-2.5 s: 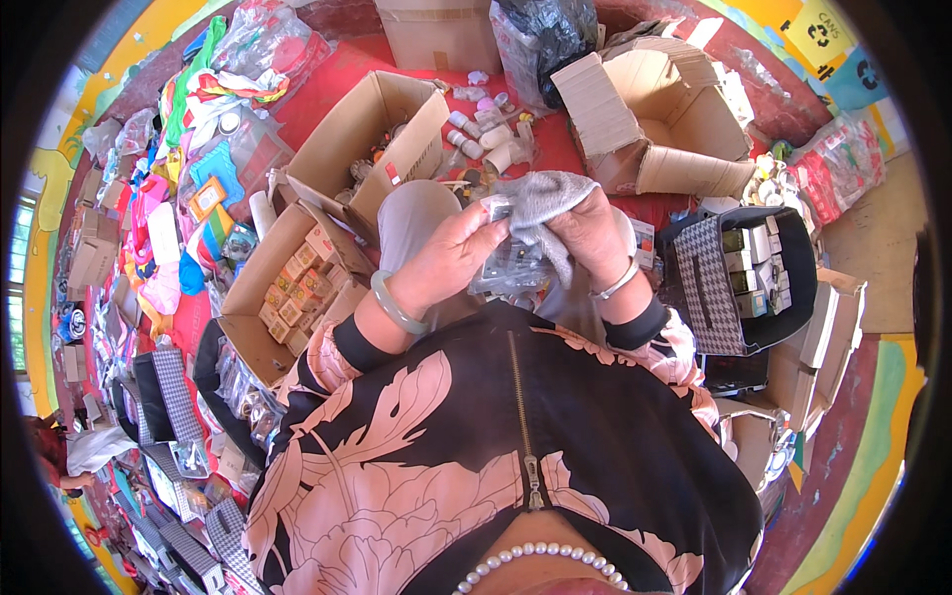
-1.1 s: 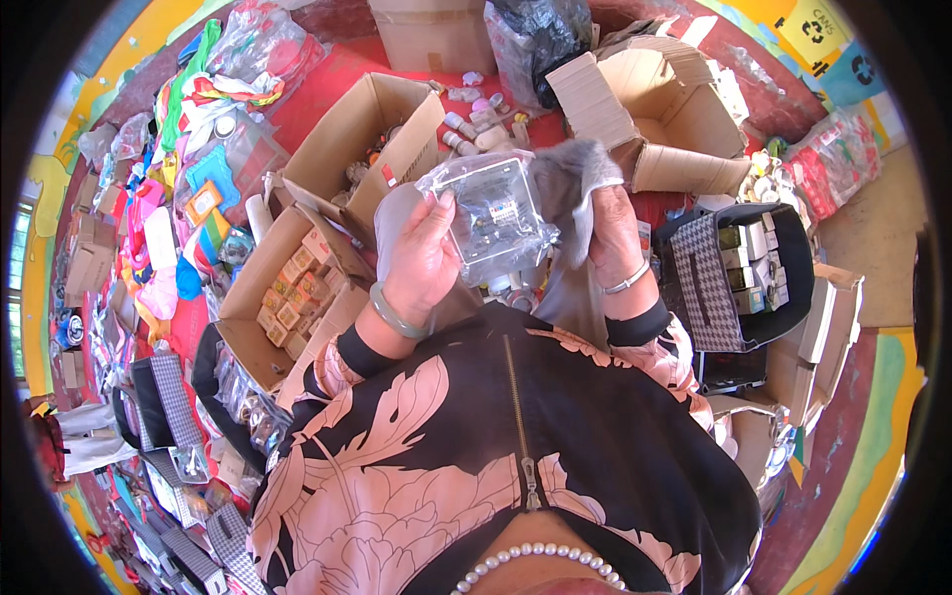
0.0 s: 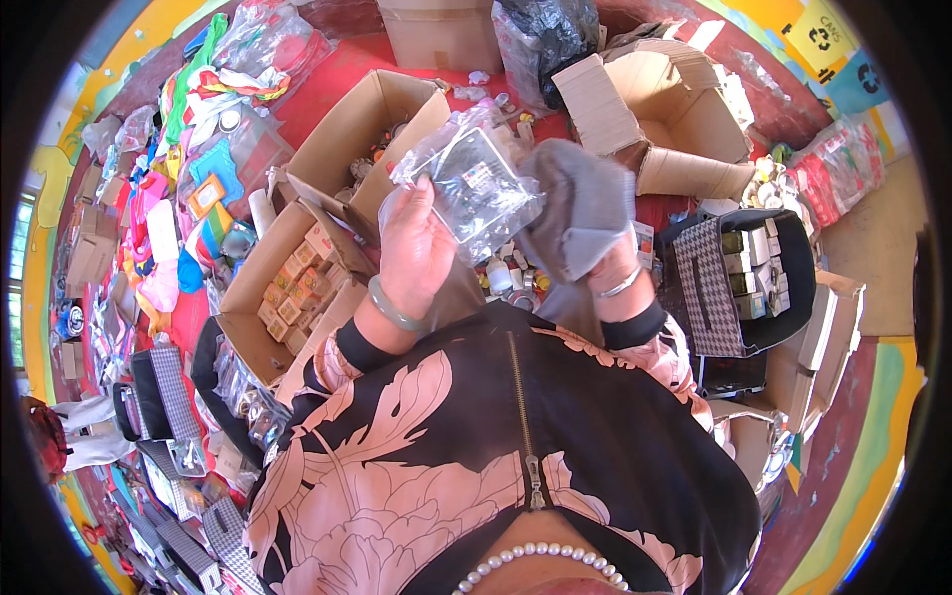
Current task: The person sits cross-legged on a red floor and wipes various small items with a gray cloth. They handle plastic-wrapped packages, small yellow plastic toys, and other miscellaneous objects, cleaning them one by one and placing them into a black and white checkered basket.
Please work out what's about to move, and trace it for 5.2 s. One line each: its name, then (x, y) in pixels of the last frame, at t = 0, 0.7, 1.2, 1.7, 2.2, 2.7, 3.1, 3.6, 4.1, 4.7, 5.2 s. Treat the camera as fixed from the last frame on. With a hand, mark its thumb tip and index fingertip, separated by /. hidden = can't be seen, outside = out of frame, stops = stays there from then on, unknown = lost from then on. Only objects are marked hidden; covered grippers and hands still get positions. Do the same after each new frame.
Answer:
gray cloth: (577, 205) (479, 253) (456, 237) (468, 231) (475, 232) (511, 233) (695, 212) (729, 225) (726, 243) (726, 273) (698, 222)
plastic-wrapped white square wall switch: (473, 187) (292, 296) (251, 504) (351, 477) (368, 482) (360, 477) hidden hidden hidden hidden hidden
plastic-wrapped white square wall switch: hidden hidden hidden hidden hidden hidden (541, 235) (541, 235) (541, 235) (541, 235) (562, 202)
left hand: (424, 180)/(441, 160) (287, 300)/(289, 272) (256, 518)/(248, 507) (350, 481)/(343, 486) (380, 462)/(365, 486) (358, 457)/(350, 460) (345, 409)/(344, 413) (378, 340)/(368, 343) (527, 236)/(521, 234) (535, 240)/(509, 230) (551, 207)/(554, 196)
right hand: (561, 182)/(553, 149) (471, 222)/(461, 207) (439, 197)/(432, 193) (449, 195)/(443, 191) (458, 194)/(450, 194) (510, 181)/(497, 176) (753, 227)/(732, 182) (725, 226)/(736, 213) (705, 243)/(727, 229) (701, 289)/(721, 277) (692, 234)/(705, 225)

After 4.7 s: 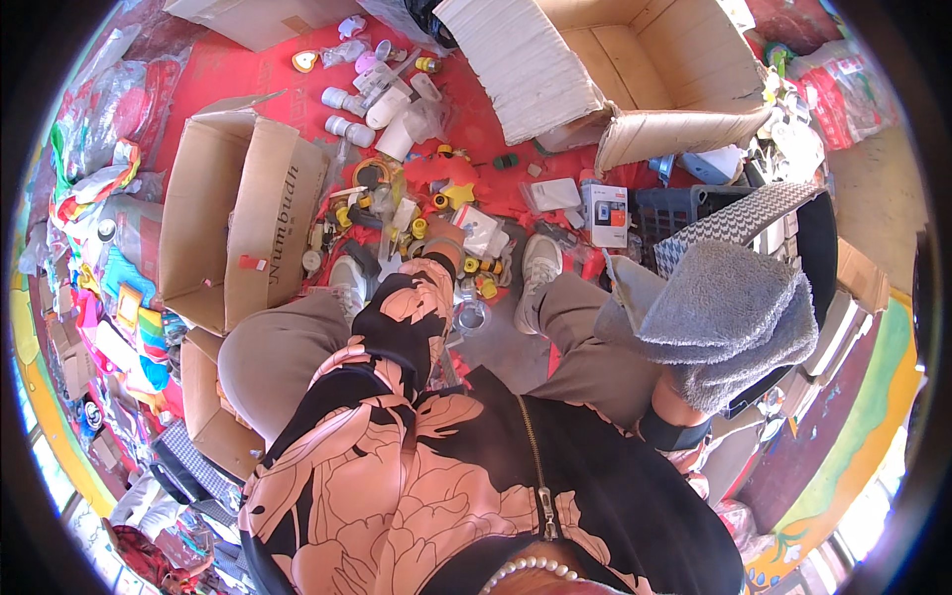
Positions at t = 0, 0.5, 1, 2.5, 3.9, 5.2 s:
gray cloth: (723, 317) (691, 267) (497, 394) (543, 365) (529, 446) (562, 470)
plastic-wrapped white square wall switch: (476, 231) (480, 222) (355, 375) (359, 503) (326, 493) (310, 547)
left hand: (469, 229)/(436, 220) (464, 237)/(468, 210) (374, 401)/(353, 334) (353, 510)/(339, 476) (307, 501)/(301, 467) (273, 553)/(268, 512)
right hand: (685, 337)/(715, 324) (679, 287)/(702, 269) (530, 434)/(481, 305) (608, 321)/(577, 319) (549, 466)/(529, 396) (603, 476)/(534, 451)

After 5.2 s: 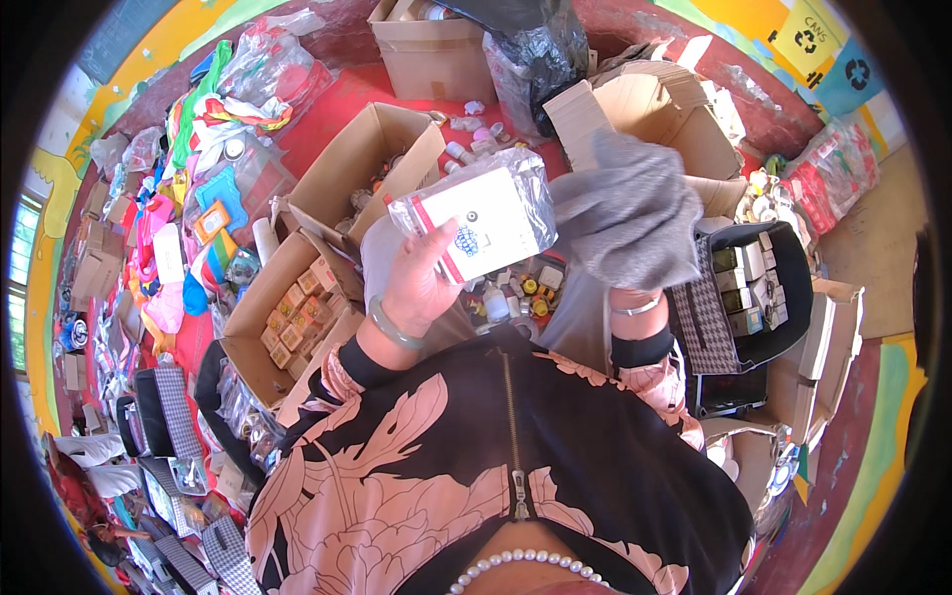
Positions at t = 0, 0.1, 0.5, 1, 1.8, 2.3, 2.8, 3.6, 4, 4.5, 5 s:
gray cloth: (631, 213) (638, 210) (583, 224) (539, 258) (620, 216) (527, 238) (566, 218) (566, 240) (560, 225) (600, 230) (520, 249)
plastic-wrapped white square wall switch: (478, 222) (481, 228) (492, 275) (511, 232) (507, 244) (497, 283) (514, 260) (480, 230) (494, 240) (477, 228) (489, 286)
left hand: (441, 217)/(466, 188) (462, 241)/(472, 201) (486, 285)/(495, 257) (479, 244)/(494, 205) (491, 256)/(503, 226) (496, 272)/(507, 247) (501, 253)/(513, 239) (454, 229)/(463, 213) (471, 235)/(485, 219) (452, 235)/(464, 216) (489, 273)/(490, 267)
right hand: (651, 217)/(618, 184) (591, 217)/(585, 182) (557, 226)/(556, 181) (560, 212)/(546, 206) (658, 193)/(621, 179) (520, 248)/(515, 221) (557, 206)/(560, 223) (579, 212)/(554, 191) (549, 215)/(547, 216) (624, 194)/(600, 191) (504, 265)/(506, 232)

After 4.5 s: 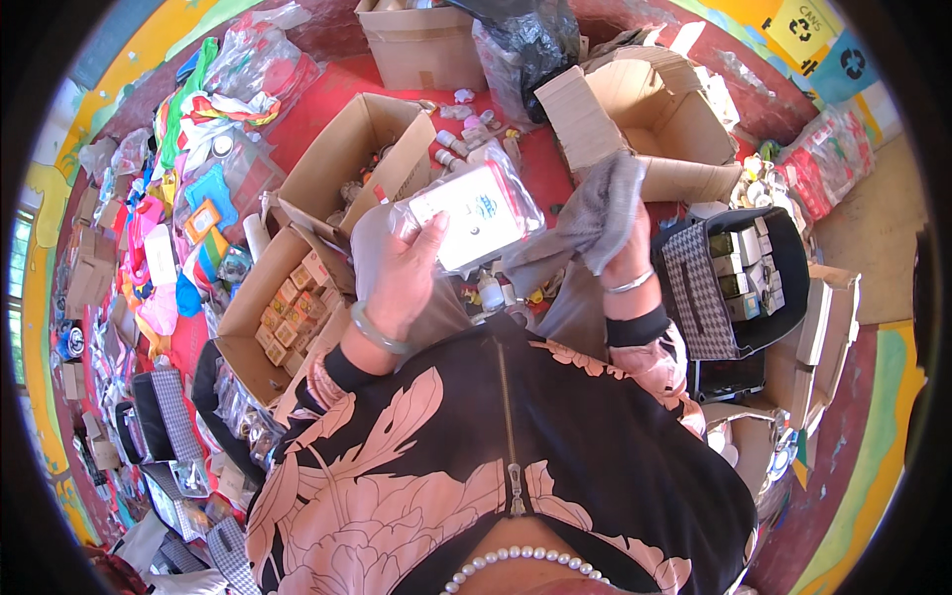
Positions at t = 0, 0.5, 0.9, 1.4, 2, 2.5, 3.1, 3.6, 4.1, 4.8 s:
gray cloth: (598, 216) (517, 237) (554, 221) (628, 210) (553, 222) (582, 204) (505, 220) (510, 225) (527, 212) (568, 207)
plastic-wrapped white square wall switch: (472, 216) (486, 275) (503, 263) (487, 232) (504, 239) (470, 212) (465, 221) (468, 210) (479, 200) (509, 178)
left hand: (447, 223)/(459, 204) (485, 262)/(486, 256) (504, 265)/(502, 260) (467, 235)/(476, 219) (486, 233)/(498, 221) (442, 211)/(458, 200) (453, 214)/(492, 208) (446, 211)/(485, 203) (442, 213)/(484, 199) (426, 203)/(455, 193)
right hand: (622, 179)/(597, 176) (501, 253)/(502, 219) (546, 202)/(553, 215) (641, 181)/(625, 173) (557, 198)/(542, 199) (580, 200)/(585, 173) (487, 233)/(480, 187) (484, 240)/(475, 190) (553, 177)/(532, 174) (559, 198)/(566, 173)

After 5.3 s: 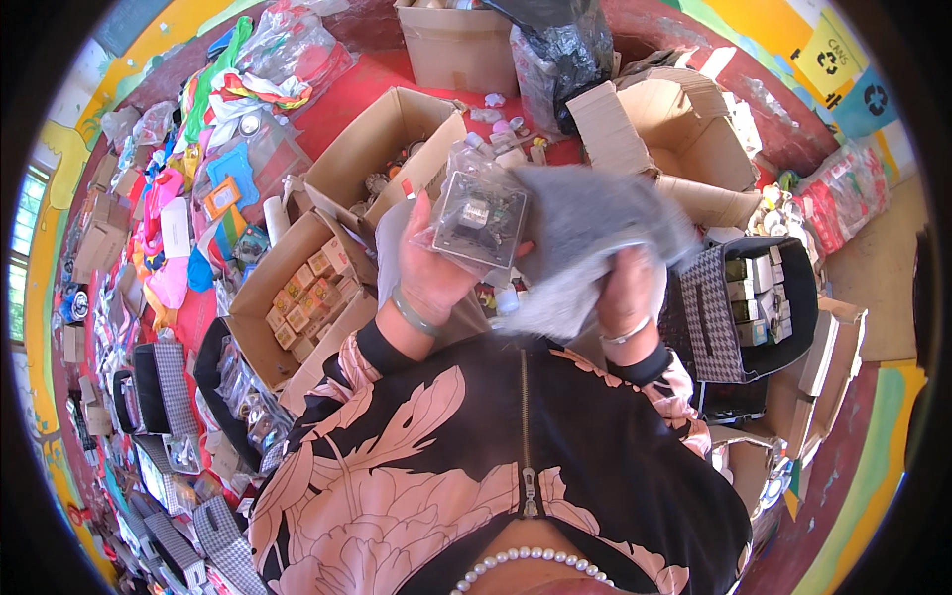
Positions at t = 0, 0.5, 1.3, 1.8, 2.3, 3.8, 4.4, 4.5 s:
gray cloth: (592, 238) (519, 239) (611, 205) (565, 220) (615, 235) (534, 239) (610, 226) (612, 226)
plastic-wrapped white square wall switch: (480, 217) (491, 229) (508, 250) (521, 278) (496, 253) hidden (530, 237) (526, 231)
left hand: (422, 185)/(491, 170) (494, 227)/(532, 222) (470, 218)/(519, 205) (503, 233)/(545, 238) (459, 226)/(506, 215) (499, 209)/(539, 205) (508, 205)/(551, 202) (501, 202)/(544, 196)
right hand: (627, 235)/(596, 206) (507, 251)/(502, 212) (621, 204)/(592, 182) (554, 222)/(549, 199) (645, 200)/(628, 184) (533, 235)/(526, 197) (595, 206)/(590, 176) (579, 209)/(584, 173)

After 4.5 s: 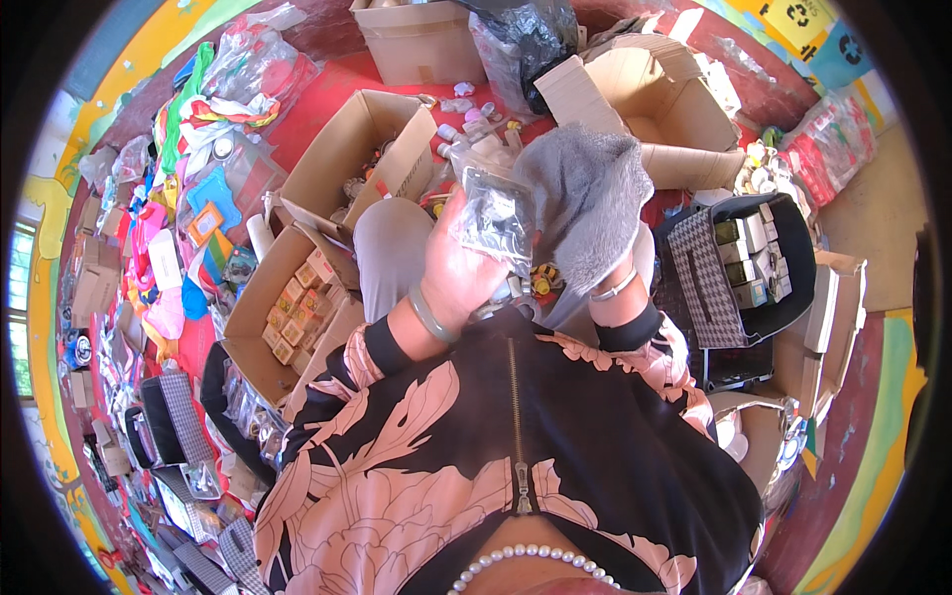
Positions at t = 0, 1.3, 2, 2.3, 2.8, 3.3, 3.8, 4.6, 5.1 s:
gray cloth: (585, 201) (499, 221) (557, 228) (577, 197) (532, 221) (597, 196) (508, 222) (540, 209) (533, 215)
plastic-wrapped white square wall switch: (495, 217) (477, 176) (486, 222) (485, 225) (506, 257) (503, 259) (499, 280) (481, 220) (498, 239)
left hand: (467, 191)/(510, 179) (472, 226)/(509, 206) (441, 215)/(492, 183) (451, 217)/(498, 187) (486, 220)/(524, 215) (477, 232)/(522, 233) (490, 232)/(517, 238) (444, 199)/(487, 183) (478, 207)/(508, 208)
right hand: (548, 188)/(549, 151) (539, 251)/(508, 223) (586, 182)/(543, 177) (611, 189)/(557, 167) (542, 200)/(540, 188) (629, 162)/(582, 139) (504, 214)/(507, 209) (568, 170)/(513, 166) (540, 181)/(529, 179)

